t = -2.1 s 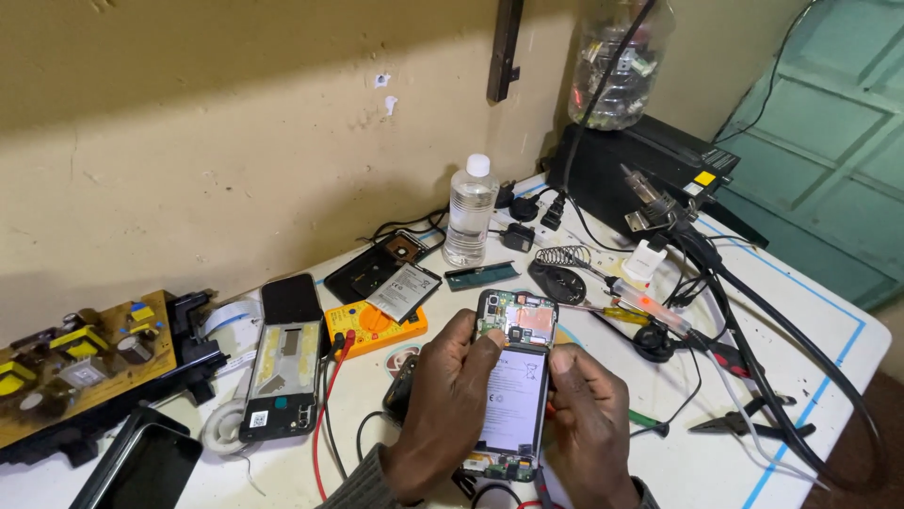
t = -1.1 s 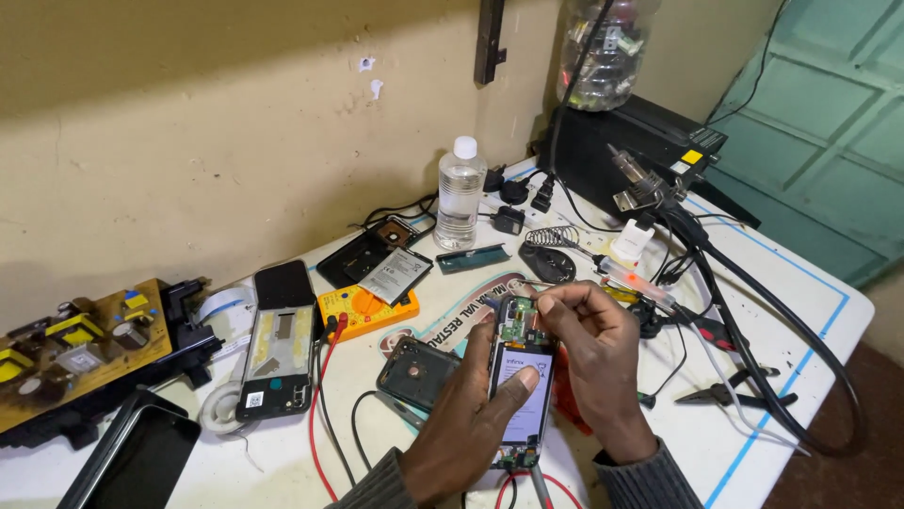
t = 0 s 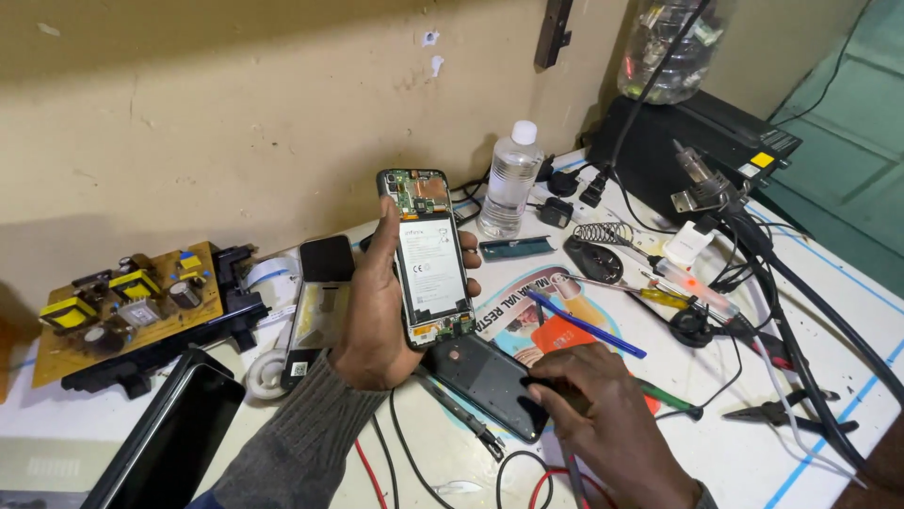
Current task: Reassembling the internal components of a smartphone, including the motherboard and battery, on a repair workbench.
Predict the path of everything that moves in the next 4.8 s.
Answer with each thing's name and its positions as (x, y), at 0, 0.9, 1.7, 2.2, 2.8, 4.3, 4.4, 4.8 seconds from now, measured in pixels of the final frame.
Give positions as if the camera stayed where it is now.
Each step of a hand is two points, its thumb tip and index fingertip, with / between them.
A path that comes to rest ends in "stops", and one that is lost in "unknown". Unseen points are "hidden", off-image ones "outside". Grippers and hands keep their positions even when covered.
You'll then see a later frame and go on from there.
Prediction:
opened smartphone with exposed board and battery: (427, 257) (494, 325) (509, 358) (512, 344) (518, 342) (539, 357) (540, 357) (532, 356)
dark teal phone rear housing: (486, 385) hidden (443, 351) stops
left hand: (385, 205)/(460, 220) (483, 271)/(485, 264) (518, 320)/(545, 325) (449, 273)/(565, 291) (463, 271)/(583, 323) (568, 326)/(590, 294) (570, 331)/(591, 294) (567, 342)/(574, 314)
right hand: (531, 392)/(528, 380) (506, 353)/(510, 347) (581, 277)/(571, 293) (514, 264)/(504, 263) (542, 263)/(543, 276) (411, 224)/(420, 226) (413, 220)/(420, 221) (491, 227)/(489, 218)

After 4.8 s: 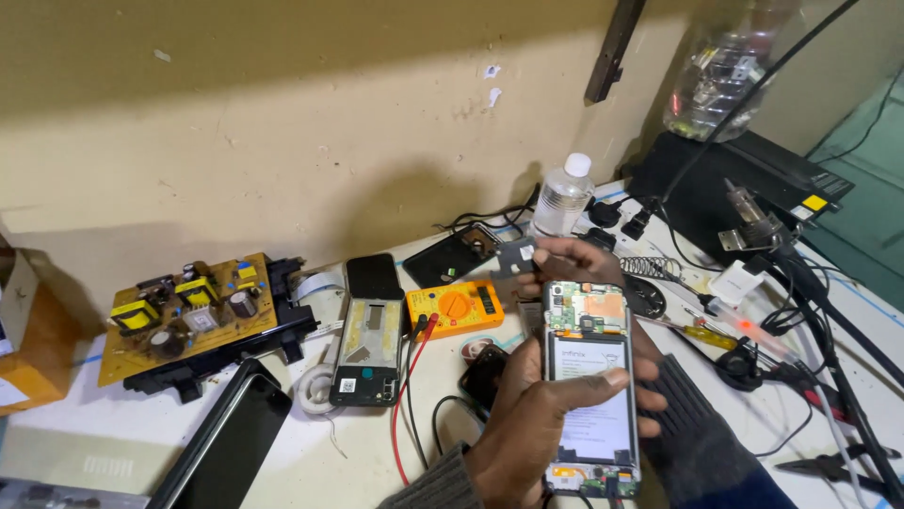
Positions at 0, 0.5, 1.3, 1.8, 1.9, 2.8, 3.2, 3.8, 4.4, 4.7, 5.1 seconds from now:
opened smartphone with exposed board and battery: (589, 389) (569, 392) (571, 404) (574, 405) (575, 406) (575, 407) (579, 405) (564, 394) (486, 305) (427, 262) (353, 221)
small black motherboard cover with white sticker: (517, 256) (651, 301) (590, 341) (592, 344) (592, 345) (595, 348) (653, 333) (625, 395) (621, 392) hidden hidden
dark teal phone rear housing: (486, 379) (486, 379) (486, 379) (486, 379) (486, 379) (486, 379) (486, 379) (486, 379) (486, 379) (521, 407) (532, 430)
left hand: (629, 377)/(631, 349) (589, 384)/(577, 325) (561, 342)/(549, 318) (554, 348)/(544, 325) (554, 349)/(545, 325) (565, 343)/(585, 332) (558, 330)/(611, 352) (572, 343)/(567, 327) (484, 255)/(483, 250) (430, 216)/(425, 196) (348, 173)/(338, 163)
right hand: (539, 255)/(535, 245) (662, 337)/(672, 285) (606, 368)/(608, 323) (613, 365)/(617, 326) (612, 366)/(616, 326) (616, 363)/(628, 336) (682, 340)/(690, 327) (637, 370)/(624, 365) (618, 378)/(615, 371) (562, 408)/(560, 398) (502, 294)/(498, 297)

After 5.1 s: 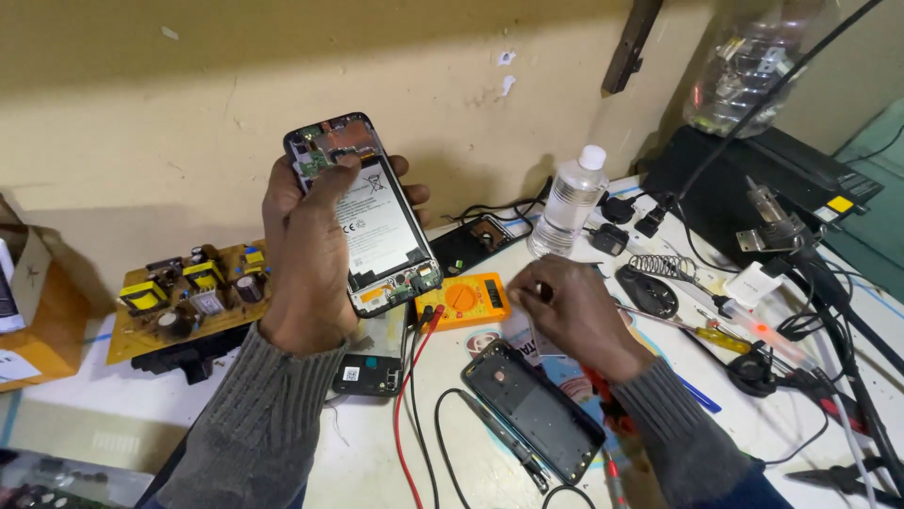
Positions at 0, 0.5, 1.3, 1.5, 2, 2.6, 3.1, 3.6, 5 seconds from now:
opened smartphone with exposed board and battery: (363, 215) (350, 207) (371, 218) (394, 228) (556, 363) (558, 320) (566, 321) (579, 322) (540, 405)
black phone back cover with copper patch: (469, 243) (462, 238) (485, 299) (524, 343) (601, 419) (603, 412) stops
left hand: (360, 166)/(350, 154) (343, 155)/(337, 144) (366, 168)/(353, 155) (391, 178)/(377, 165) (578, 322)/(557, 293) (577, 288)/(567, 271) (592, 287)/(578, 267) (604, 290)/(591, 272) (552, 364)/(557, 353)
right hand: (513, 293)/(509, 295) (489, 255)/(479, 258) (527, 314)/(521, 314) (575, 359)/(565, 363) (635, 438)/(626, 420) (583, 376)/(591, 354) (582, 377)/(599, 359) (591, 380)/(609, 366) unknown

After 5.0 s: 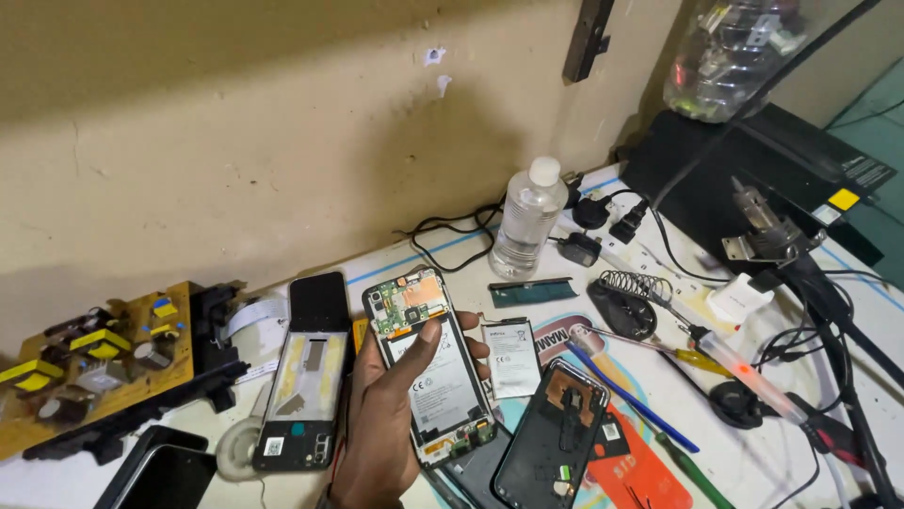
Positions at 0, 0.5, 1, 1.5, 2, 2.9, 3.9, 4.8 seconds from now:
opened smartphone with exposed board and battery: (429, 368) (437, 288) (442, 296) (434, 317) (437, 320) (449, 327) (458, 342) (477, 351)
small teal fingerprint sensor: hidden hidden hidden hidden hidden (512, 297) (495, 297) (470, 305)
left hand: (436, 324)/(450, 313) (448, 277)/(453, 236) (451, 273)/(447, 249) (447, 293)/(448, 268) (449, 319)/(445, 273) (459, 314)/(458, 284) (472, 310)/(469, 293) (458, 307)/(457, 317)

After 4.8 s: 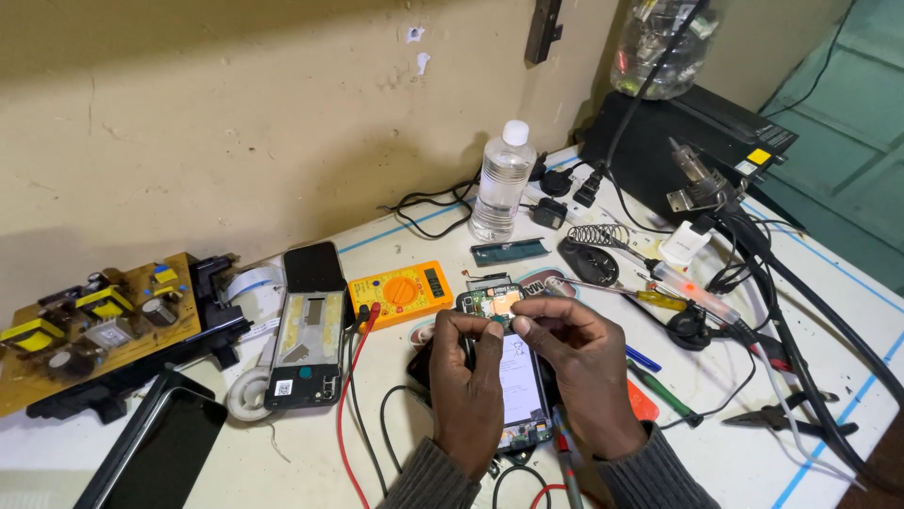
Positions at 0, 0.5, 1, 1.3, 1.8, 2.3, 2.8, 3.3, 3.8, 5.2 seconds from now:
opened smartphone with exposed board and battery: (511, 368) (511, 368) (511, 364) (512, 362) (514, 361) (519, 363) (519, 364) (519, 367) (517, 364) (526, 356)
left hand: (492, 325)/(490, 335) (499, 328)/(500, 304) (507, 322)/(500, 312) (513, 320)/(509, 309) (517, 323)/(511, 310) (518, 325)/(513, 313) (519, 326)/(514, 312) (515, 325)/(519, 311) (521, 320)/(521, 303) (545, 338)/(545, 298)
right hand: (516, 325)/(516, 308) (519, 326)/(524, 306) (523, 322)/(526, 304) (523, 322)/(528, 305) (524, 320)/(531, 302) (524, 321)/(531, 306) (523, 319)/(530, 304) (523, 318)/(533, 309) (530, 319)/(538, 284) (538, 307)/(553, 275)

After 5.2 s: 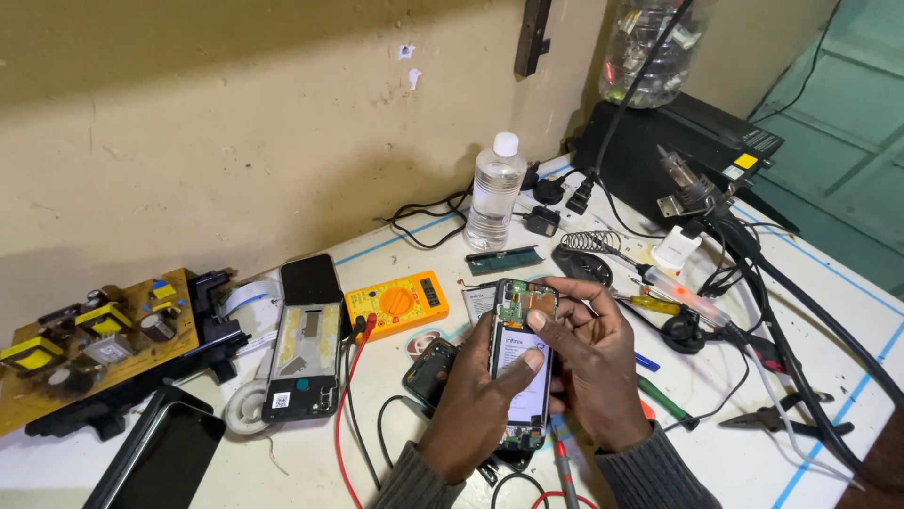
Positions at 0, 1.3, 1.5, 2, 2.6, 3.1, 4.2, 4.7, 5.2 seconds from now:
opened smartphone with exposed board and battery: (521, 365) (526, 366) (511, 358) (422, 317) (362, 295) (355, 295) (379, 291) (428, 315) (422, 315)
black phone back cover with copper patch: hidden hidden hidden (532, 376) (533, 373) (503, 390) (541, 376) stops
small teal fingerprint sensor: hidden hidden hidden (418, 266) (349, 245) (336, 245) (342, 220) (406, 259) (404, 267)
left hand: (539, 347)/(539, 307) (540, 360)/(505, 300) (529, 346)/(495, 298) (442, 297)/(439, 274) (379, 273)/(370, 245) (370, 267)/(358, 249) (399, 248)/(390, 217) (448, 277)/(429, 252) (446, 284)/(420, 263)
right hand: (532, 316)/(547, 284) (522, 319)/(554, 289) (558, 301)/(545, 279) (604, 362)/(596, 353) (590, 352)/(582, 346) (469, 309)/(490, 316) unknown

